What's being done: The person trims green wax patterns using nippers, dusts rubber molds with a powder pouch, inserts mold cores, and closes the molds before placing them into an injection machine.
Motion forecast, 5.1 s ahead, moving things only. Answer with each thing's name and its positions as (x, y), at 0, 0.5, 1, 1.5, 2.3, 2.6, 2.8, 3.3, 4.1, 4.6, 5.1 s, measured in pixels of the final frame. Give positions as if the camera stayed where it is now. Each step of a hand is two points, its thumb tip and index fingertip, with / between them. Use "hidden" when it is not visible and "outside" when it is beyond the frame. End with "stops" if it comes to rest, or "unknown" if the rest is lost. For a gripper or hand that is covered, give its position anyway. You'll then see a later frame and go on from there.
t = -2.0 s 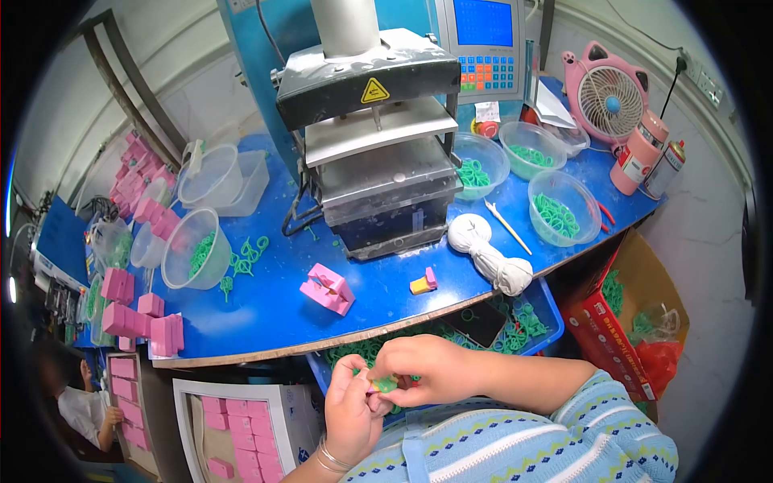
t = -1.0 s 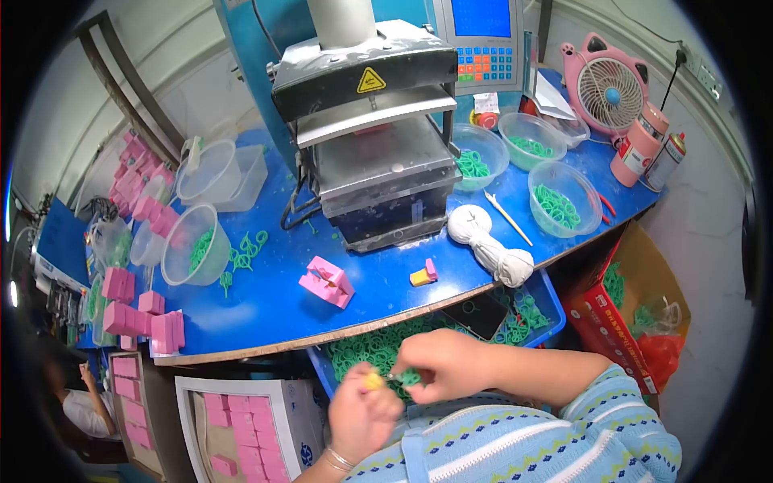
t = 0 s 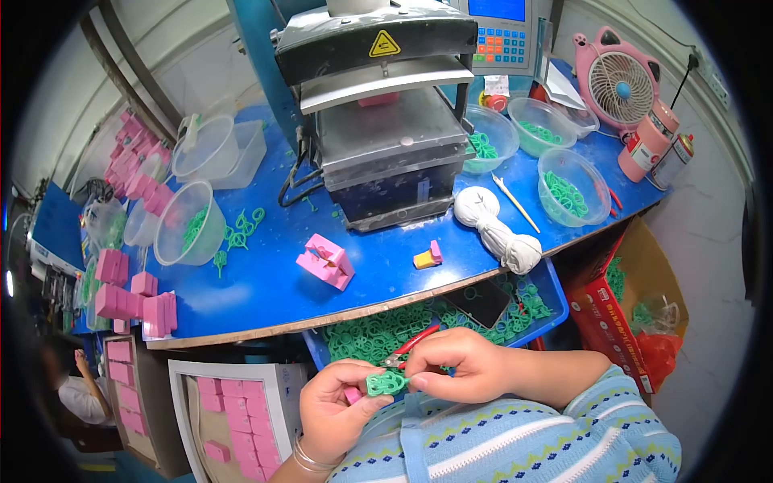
green wax pattern: (385, 384) (377, 383) (339, 370) (326, 382) (335, 379) (362, 386) (373, 392) (384, 401) hidden hidden hidden
yellow and pink mold core: (353, 395) hidden hidden hidden hidden hidden hidden hidden (213, 281) (395, 322) (406, 267)
pink rubber mold: (325, 262) (325, 262) (325, 262) (325, 262) (325, 262) (325, 262) (325, 262) (325, 262) (325, 262) (325, 262) (355, 300)
red-handled nippers: (409, 347) (409, 347) (409, 354) (396, 358) (402, 361) (412, 365) (422, 368) stops
left hand: (389, 401)/(376, 373) (382, 383)/(368, 358) (362, 375)/(347, 351) (352, 374)/(334, 360) (366, 378)/(344, 354) (394, 397)/(369, 346) (404, 403)/(381, 352) (412, 413)/(393, 375) (206, 274)/(199, 250) (398, 339)/(377, 309) (367, 309)/(330, 269)
right hand: (415, 387)/(415, 384) (408, 392)/(413, 384) (412, 370)/(422, 360) (400, 373)/(413, 372) (403, 374)/(419, 372) (395, 376)/(407, 366) (395, 389)/(404, 387) (401, 390)/(407, 391) (459, 300)/(472, 294) (413, 334)/(414, 311) (397, 323)/(382, 289)

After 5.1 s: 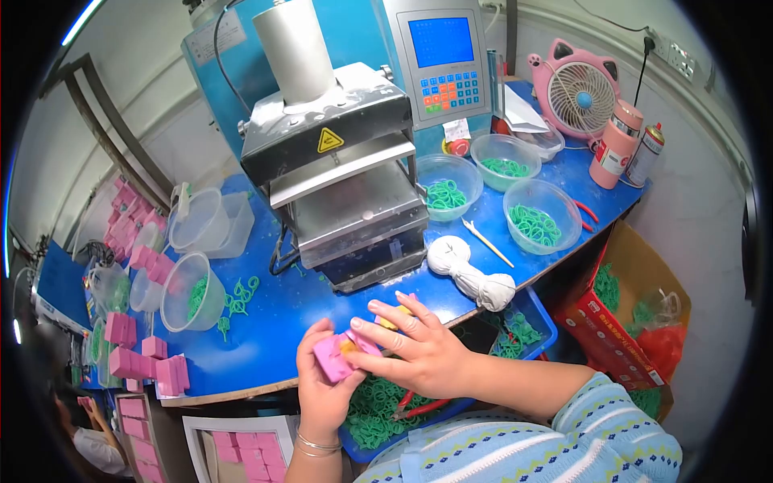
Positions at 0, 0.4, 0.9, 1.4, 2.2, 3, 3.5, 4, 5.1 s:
yellow and pink mold core: (386, 320) (385, 321) (385, 321) (385, 321) (385, 321) (383, 323) (356, 373) (330, 372) (348, 364)
yellow and pink mold core: (408, 307) (408, 307) (408, 307) (408, 307) (408, 307) hidden hidden (348, 390) (367, 375)
pink rubber mold: (342, 355) (309, 382) (316, 394) (361, 408) (343, 391) (287, 345) stops
white cloth powder pouch: (470, 273) (470, 273) (513, 318) (361, 386) (449, 367) (467, 267) (467, 267) (450, 272) (450, 285)
left hand: (354, 361)/(318, 331) (241, 363)/(296, 359) (253, 393)/(313, 371) (287, 367)/(335, 350) (285, 378)/(344, 361) (301, 356)/(258, 344) (354, 376)/(365, 348) (310, 368)/(346, 353) (329, 360)/(352, 344)
right hand: (382, 371)/(361, 345) (409, 389)/(402, 368) (501, 336)/(448, 316) (393, 377)/(394, 379) (453, 366)/(417, 372) (391, 337)/(388, 311) (377, 397)/(365, 356) (457, 306)/(458, 273) (417, 362)/(412, 337)

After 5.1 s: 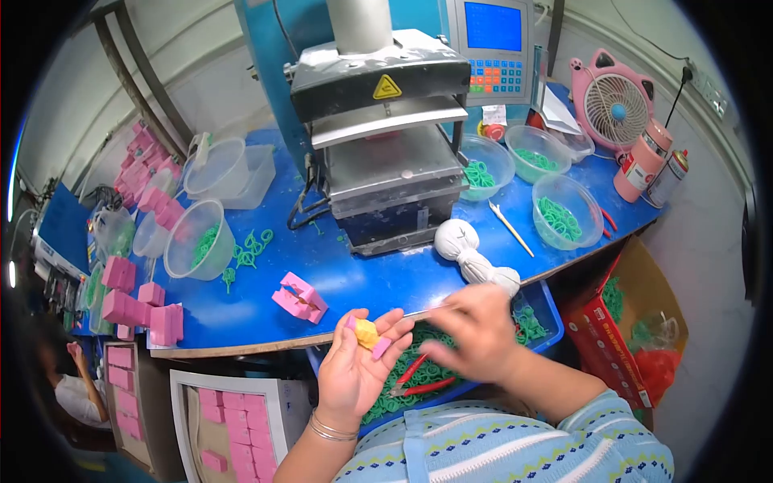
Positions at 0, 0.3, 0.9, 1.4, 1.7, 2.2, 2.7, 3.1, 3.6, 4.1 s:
yellow and pink mold core: (361, 328) (373, 337) (380, 344) (380, 348) (374, 352) (393, 363) (402, 342) (379, 309) (385, 314) (388, 322)
yellow and pink mold core: (376, 344) (392, 354) (388, 356) (392, 363) (390, 366) (395, 379) (402, 356) (375, 327) (385, 326) hidden
pink rubber mold: (300, 298) (300, 298) (300, 298) (300, 298) (300, 298) (300, 298) (300, 298) (383, 329) (363, 320) (374, 327)
left hand: (341, 322)/(368, 308) (355, 337)/(366, 328) (364, 345)/(368, 342) (381, 359)/(375, 336) (377, 364)/(381, 342) (374, 364)/(388, 344) (305, 306)/(266, 288) (390, 341)/(377, 301) (371, 335)/(352, 294) (398, 344)/(368, 296)
right hand: (433, 335)/(434, 307) (401, 364)/(396, 345) (399, 373)/(397, 356) (396, 375)/(402, 362) (396, 382)/(397, 351) (401, 386)/(383, 344) (404, 362)/(401, 322) (384, 342)/(379, 284) (394, 340)/(385, 295) (395, 341)/(387, 296)

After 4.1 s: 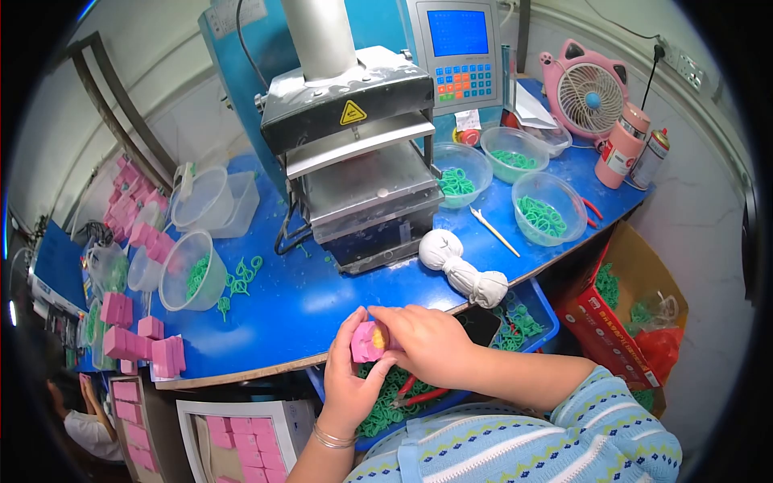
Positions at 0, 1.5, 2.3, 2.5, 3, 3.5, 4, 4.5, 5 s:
pink rubber mold: (367, 343) (399, 398) (380, 386) (384, 384) (386, 397) (397, 384) (393, 372) (338, 351) (313, 342)
clear plastic plate: (371, 185) (371, 185) (371, 185) (371, 185) (371, 185) (371, 185) (371, 185) (371, 185) (375, 210)
left hand: (392, 357)/(358, 313) (391, 403)/(382, 373) (381, 400)/(375, 350) (399, 412)/(383, 360) (400, 424)/(386, 379) (426, 422)/(379, 344) (408, 398)/(360, 353) (351, 372)/(309, 338) (332, 361)/(293, 317)
right hand: (389, 355)/(376, 312) (413, 390)/(400, 364) (408, 407)/(394, 382) (406, 402)/(400, 376) (407, 415)/(385, 379) (405, 344)/(374, 354) (389, 376)/(368, 351) (397, 338)/(387, 282) (427, 212)/(394, 244)

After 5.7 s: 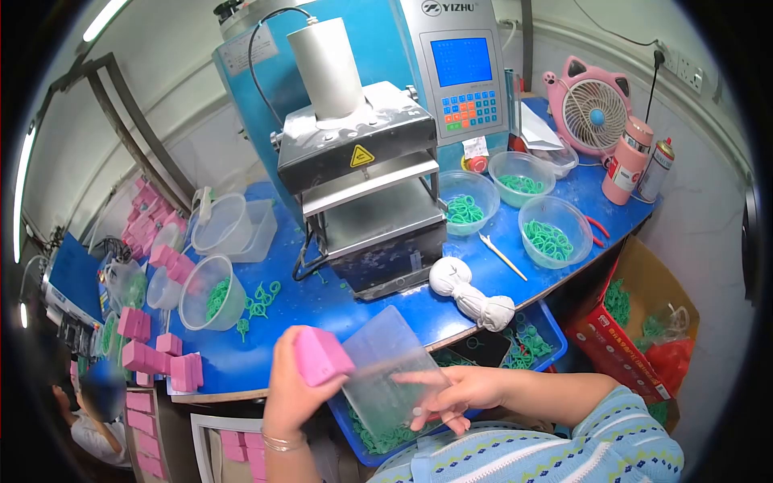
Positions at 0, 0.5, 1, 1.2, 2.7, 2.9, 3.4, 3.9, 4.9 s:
pink rubber mold: (321, 356) (384, 377) (381, 377) (385, 344) hidden hidden hidden hidden hidden
clear plastic plate: (395, 368) (395, 371) (413, 374) (398, 372) (383, 232) stops
pink rubber mold: (329, 288) (304, 341) (304, 341) (304, 341) (315, 340) (317, 341) (319, 338) (313, 343) (286, 407)
left hand: (346, 382)/(305, 332) (400, 399)/(380, 382) (407, 404)/(387, 383) (357, 374)/(323, 346) (319, 343)/(287, 319) (319, 343)/(284, 319) (332, 344)/(277, 318) (335, 354)/(280, 321) (321, 408)/(280, 401)
right hand: (430, 406)/(400, 379) (432, 418)/(401, 393) (438, 421)/(412, 410) (447, 411)/(414, 386) (428, 223)/(411, 247) (425, 217)/(412, 249) (421, 213)/(420, 255) (390, 275)/(397, 304) (373, 348)/(390, 347)

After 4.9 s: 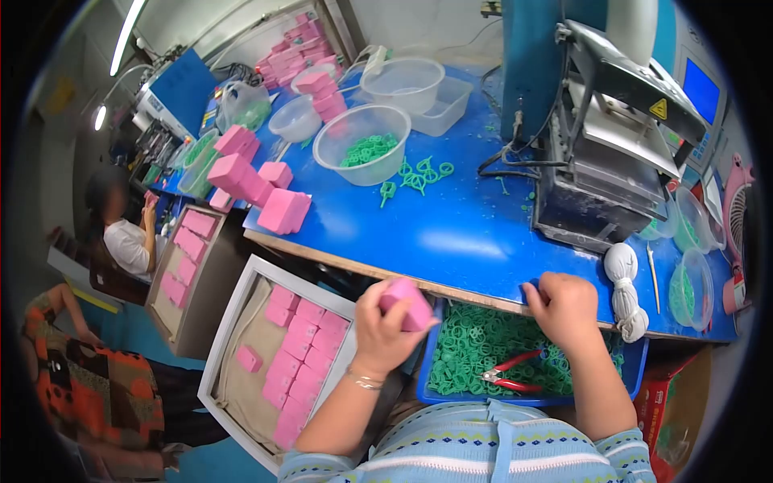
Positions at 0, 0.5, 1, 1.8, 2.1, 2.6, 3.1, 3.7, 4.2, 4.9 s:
pink rubber mold: (406, 304) (267, 335) hidden hidden hidden hidden hidden hidden hidden hidden
pink rubber mold: (278, 314) (278, 314) (273, 311) (257, 295) (533, 295) (576, 293) (555, 293) (543, 294) (539, 292) (535, 262)
green wax pattern on pink core: hidden hidden hidden hidden hidden hidden (543, 290) (544, 300) (568, 304) (613, 336)
left hand: (429, 321)/(402, 295) (282, 335)/(253, 321) (284, 322)/(261, 308) (269, 299)/(243, 292) (510, 316)/(507, 264) (560, 314)/(557, 268) (538, 301)/(529, 261) (531, 307)/(537, 269) (539, 306)/(531, 264) (538, 303)/(499, 254)

